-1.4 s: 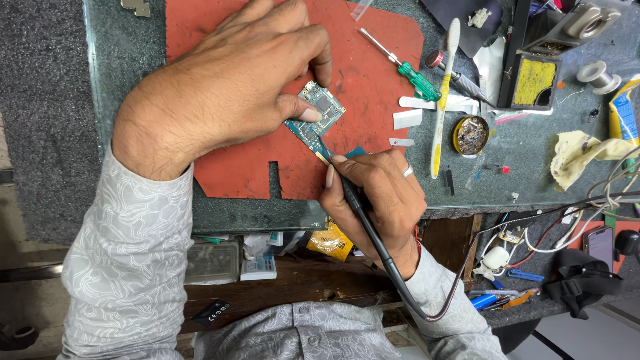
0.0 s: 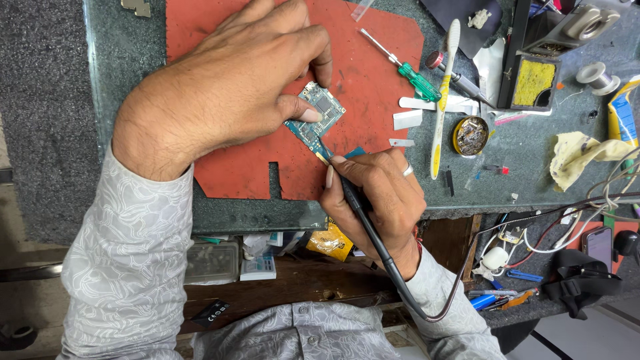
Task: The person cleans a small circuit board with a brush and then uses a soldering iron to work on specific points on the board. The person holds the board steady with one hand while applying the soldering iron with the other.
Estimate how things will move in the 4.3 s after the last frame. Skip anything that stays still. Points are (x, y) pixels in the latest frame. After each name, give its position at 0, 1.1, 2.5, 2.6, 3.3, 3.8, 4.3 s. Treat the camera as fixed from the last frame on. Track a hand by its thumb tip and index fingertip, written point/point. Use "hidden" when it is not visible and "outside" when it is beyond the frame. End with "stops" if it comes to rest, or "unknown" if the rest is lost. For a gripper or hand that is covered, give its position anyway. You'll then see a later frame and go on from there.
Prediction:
black corded soldering iron: (365, 221) (399, 209) (402, 204) stops
right hand: (332, 169)/(342, 164) (347, 159)/(357, 153) (353, 152)/(361, 145) (355, 153)/(363, 143) stops

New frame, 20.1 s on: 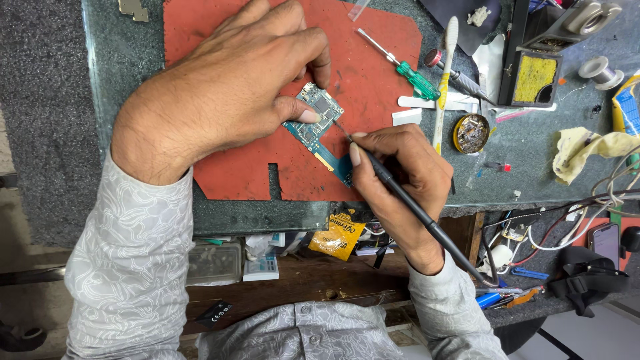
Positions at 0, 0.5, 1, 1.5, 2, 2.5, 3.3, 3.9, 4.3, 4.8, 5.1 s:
small blue-green circuit board: (313, 121) (313, 121) (313, 122) (312, 123) (303, 132) (299, 124) (308, 115) (313, 111) (322, 119) (320, 114) (319, 109)
black corded soldering iron: (405, 197) (403, 202) (414, 202) (414, 196) (423, 200) (427, 201) (423, 209) (424, 209) (419, 212) (385, 222) (377, 216)
left hand: (305, 116)/(313, 79) (307, 117)/(314, 79) (306, 118)/(312, 80) (306, 119)/(314, 79) (300, 127)/(325, 102) (295, 135)/(317, 88) (281, 124)/(313, 64) (282, 131)/(280, 73) (281, 107)/(317, 75) (306, 113)/(318, 50) (307, 107)/(314, 43)
right hand: (356, 151)/(362, 143) (350, 159)/(356, 152) (360, 153)/(367, 146) (368, 149)/(376, 139) (373, 156)/(379, 142) (374, 153)/(380, 141) (366, 160)/(372, 148) (370, 159)/(376, 149) (365, 165)/(372, 153) (341, 178)/(350, 170) (339, 172)/(346, 162)

